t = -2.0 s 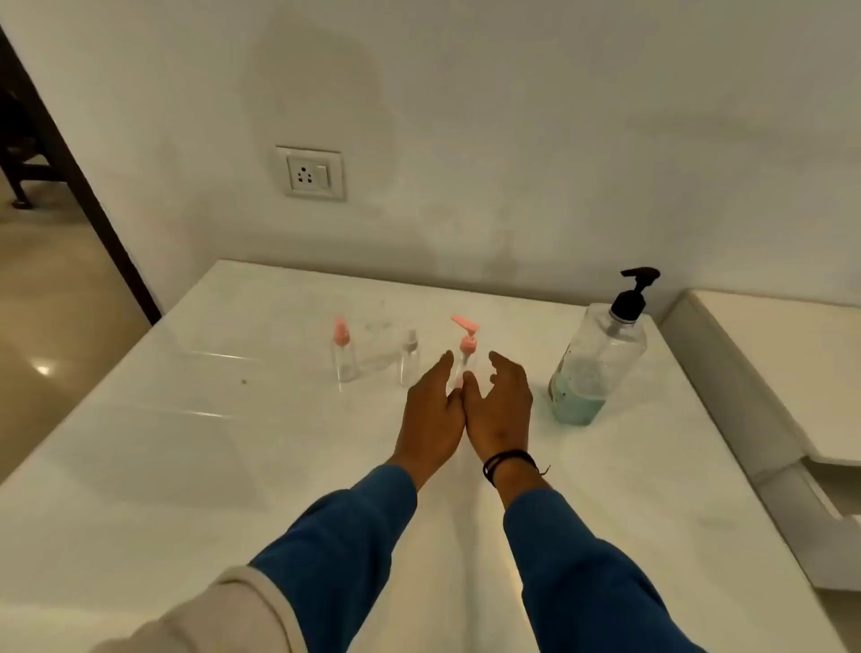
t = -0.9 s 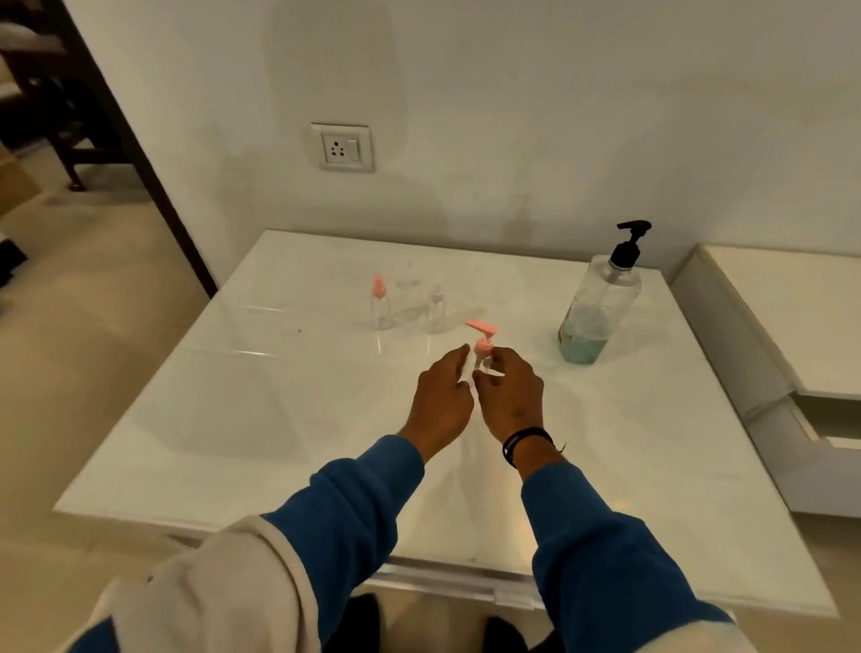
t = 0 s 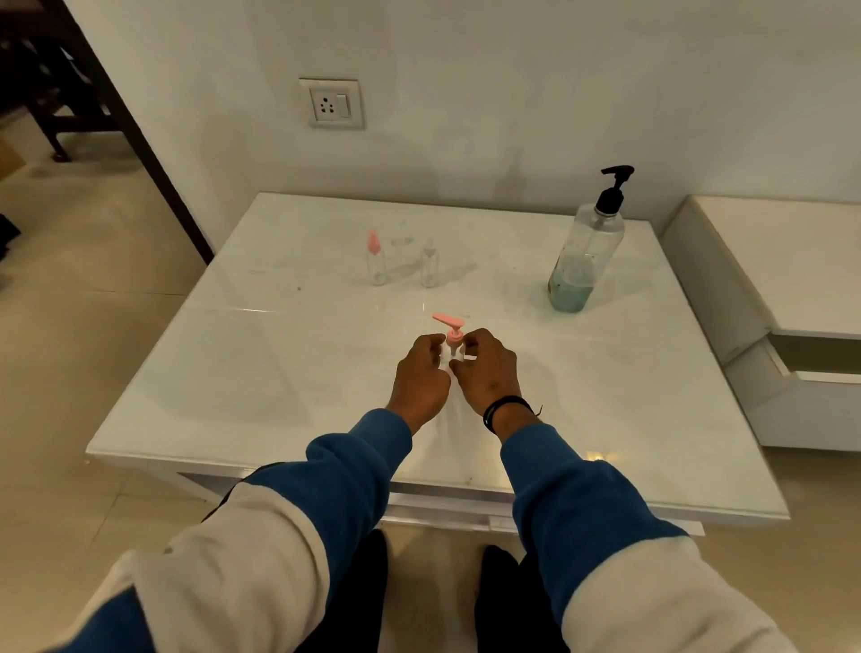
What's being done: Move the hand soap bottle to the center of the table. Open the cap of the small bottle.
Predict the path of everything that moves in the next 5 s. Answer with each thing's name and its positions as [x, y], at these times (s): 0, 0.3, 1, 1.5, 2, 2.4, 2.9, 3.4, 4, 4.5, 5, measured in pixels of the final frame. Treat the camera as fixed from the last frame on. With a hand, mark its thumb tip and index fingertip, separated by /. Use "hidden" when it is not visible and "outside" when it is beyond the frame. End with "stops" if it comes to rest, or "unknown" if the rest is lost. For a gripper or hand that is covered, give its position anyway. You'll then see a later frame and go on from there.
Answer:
large clear soap bottle with black pump: [587, 252] [587, 252] [587, 252] [587, 252] [586, 249] [587, 252] [577, 301] [582, 330] stops
small clear bottle: [453, 355] [450, 357] [450, 357] [450, 357] [450, 357] [450, 357] [450, 357] [450, 357] [450, 357] [450, 357] [459, 329]
pink pump cap: [453, 331] [451, 330] [451, 330] [451, 330] [451, 330] [451, 330] [451, 330] [451, 330] [451, 330] [450, 331] [470, 291]
left hand: [436, 373]/[437, 340] [432, 369]/[429, 337] [611, 287]/[588, 249] [577, 284]/[543, 254] [577, 276]/[555, 255] [578, 279]/[564, 262] [558, 355]/[548, 309] [555, 387]/[541, 340] [426, 358]/[396, 344] [453, 354]/[442, 342] [473, 325]/[460, 321]
right hand: [454, 362]/[463, 345] [449, 367]/[473, 335] [611, 288]/[611, 297] [575, 271]/[608, 266] [571, 277]/[598, 266] [572, 281]/[596, 271] [544, 329]/[582, 321] [544, 367]/[588, 354] [529, 370]/[558, 383] [441, 333]/[454, 332] [459, 295]/[469, 302]

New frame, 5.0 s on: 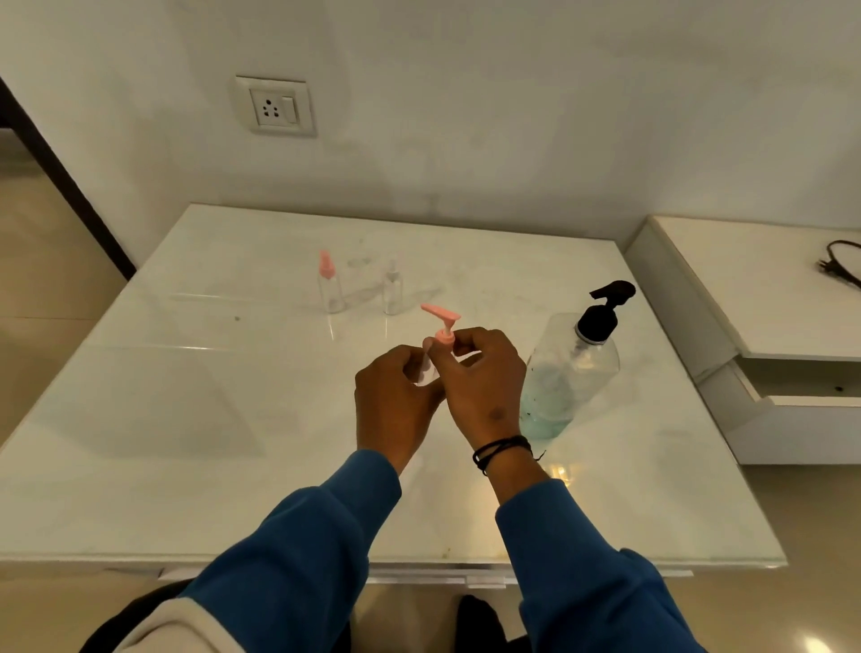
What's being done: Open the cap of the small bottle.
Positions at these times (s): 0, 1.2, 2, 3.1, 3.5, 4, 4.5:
small clear bottle: [430, 369] outside hidden hidden hidden hidden hidden
left hand: [448, 366]/[433, 361] outside unknown
right hand: [431, 333]/[443, 340] outside unknown

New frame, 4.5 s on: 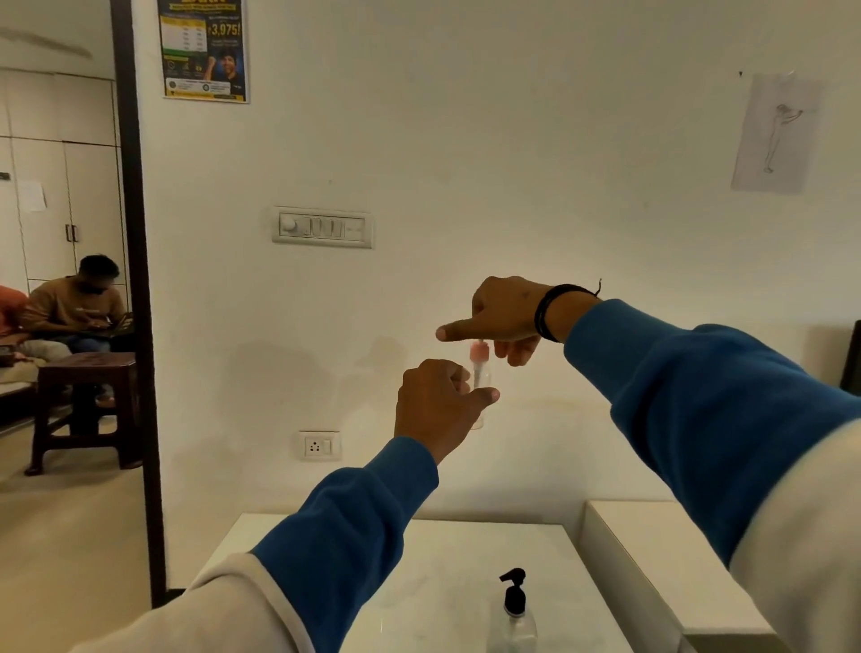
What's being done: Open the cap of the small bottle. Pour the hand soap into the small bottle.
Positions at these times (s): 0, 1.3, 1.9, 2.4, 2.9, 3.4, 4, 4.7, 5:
small clear bottle: [478, 393] [485, 398] [488, 413] [491, 416] [488, 416] [482, 407] [462, 426] [399, 620] [378, 607]
pink pump cap: [479, 350] [486, 359] [490, 365] [486, 351] [493, 330] [531, 291] [519, 375] [430, 640] outside
left hand: [498, 385]/[472, 393] [505, 389]/[477, 399] [510, 404]/[482, 412] [512, 404]/[484, 409] [506, 417]/[473, 429] [501, 411]/[464, 423] [477, 427]/[455, 430] [409, 630]/[402, 606] [390, 617]/[378, 607]
right hand: [441, 336]/[482, 337] [461, 351]/[492, 358] [489, 382]/[483, 368] [478, 381]/[456, 329] [485, 352]/[486, 340] [515, 313]/[521, 302] [510, 377]/[519, 368] [419, 628]/[423, 622] outside

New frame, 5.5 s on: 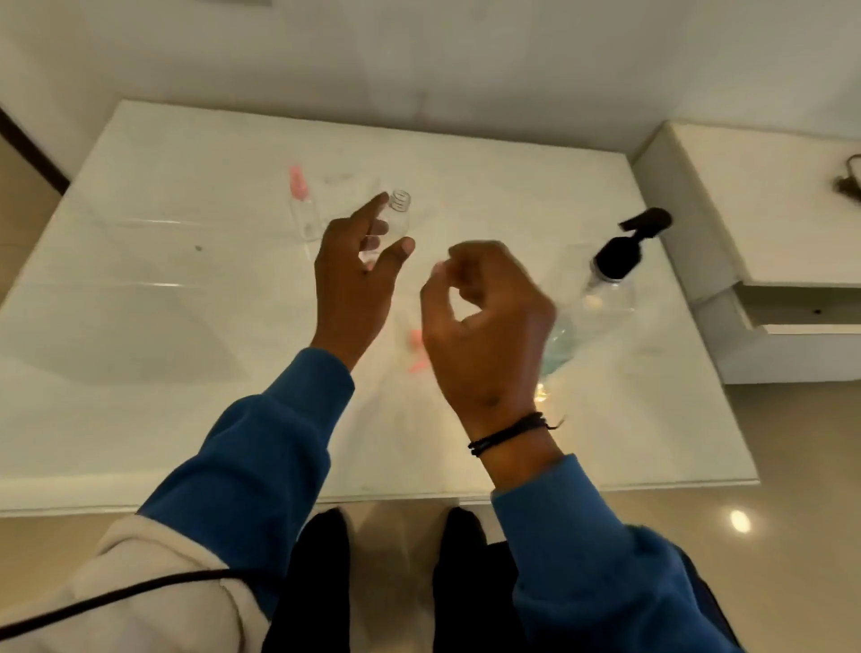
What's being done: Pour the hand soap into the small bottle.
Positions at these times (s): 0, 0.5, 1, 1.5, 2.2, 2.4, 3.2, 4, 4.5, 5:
large clear soap bottle with black pump: [587, 299] [587, 299] [574, 311] stops
small clear bottle: [389, 229] [545, 251] [552, 246] [559, 239] [564, 230] [566, 233] [571, 233] stops
left hand: [405, 240]/[381, 196] [551, 286]/[533, 226] [551, 266]/[536, 218] [552, 267]/[531, 226] [541, 252]/[525, 202] [528, 246]/[512, 213] [517, 234]/[514, 212] [521, 243]/[510, 219] [523, 242]/[512, 221] [527, 249]/[516, 227]
right hand: [444, 264]/[452, 256] [703, 229]/[704, 225] [672, 221]/[673, 211] [666, 214]/[668, 209] [653, 214]/[658, 213] [650, 223]/[652, 215] [664, 215]/[648, 220] [668, 210]/[644, 223] [666, 212]/[645, 227] [675, 201]/[651, 220]

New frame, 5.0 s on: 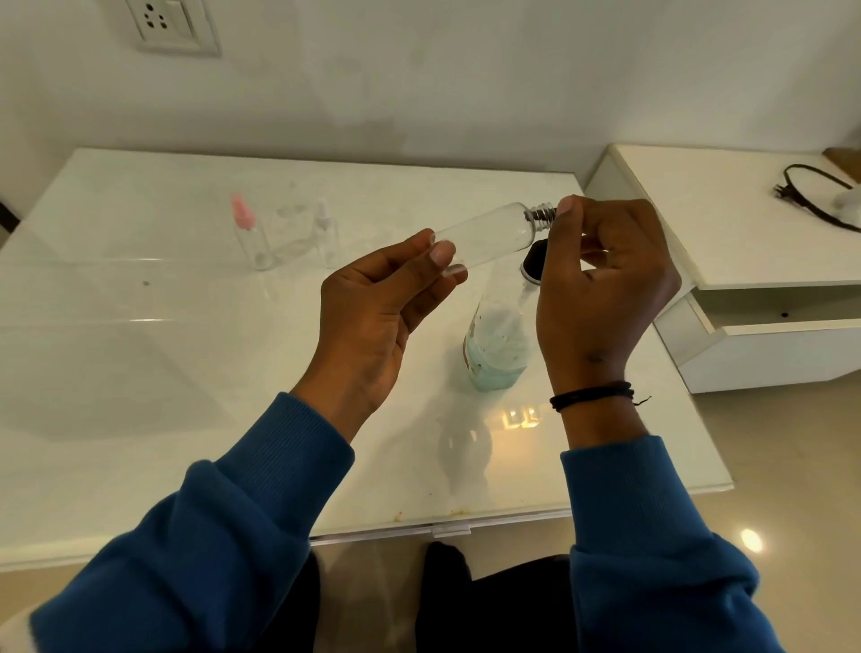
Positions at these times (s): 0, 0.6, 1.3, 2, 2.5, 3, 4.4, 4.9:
left hand: [440, 252]/[436, 235] [441, 256]/[436, 237] [441, 257]/[436, 239] [443, 262]/[438, 242] [446, 265]/[439, 237] [447, 270]/[434, 232] [453, 281]/[441, 242] [453, 281]/[438, 240]

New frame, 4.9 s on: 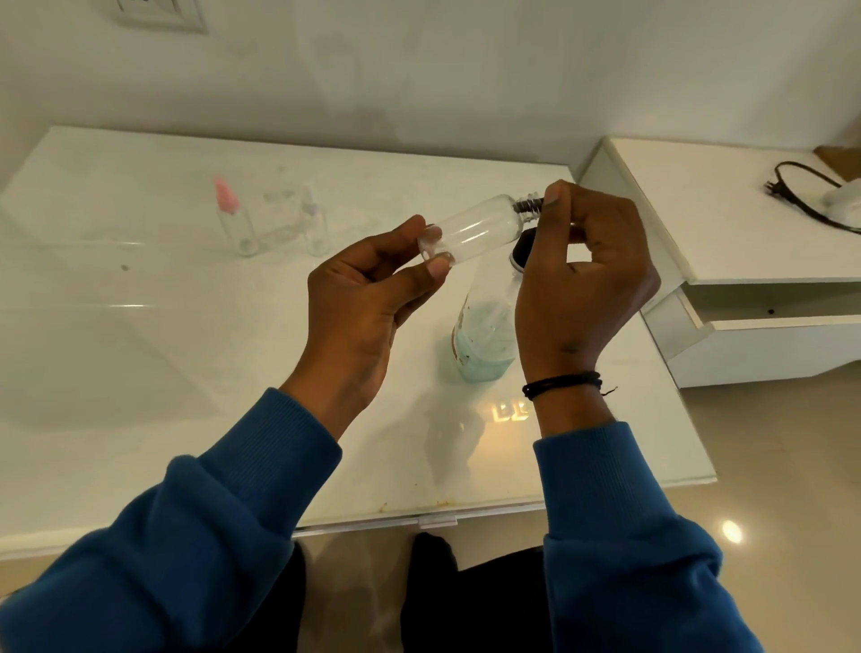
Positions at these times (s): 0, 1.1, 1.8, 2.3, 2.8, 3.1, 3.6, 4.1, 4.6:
left hand: [441, 269]/[426, 226] [432, 259]/[419, 219] stops

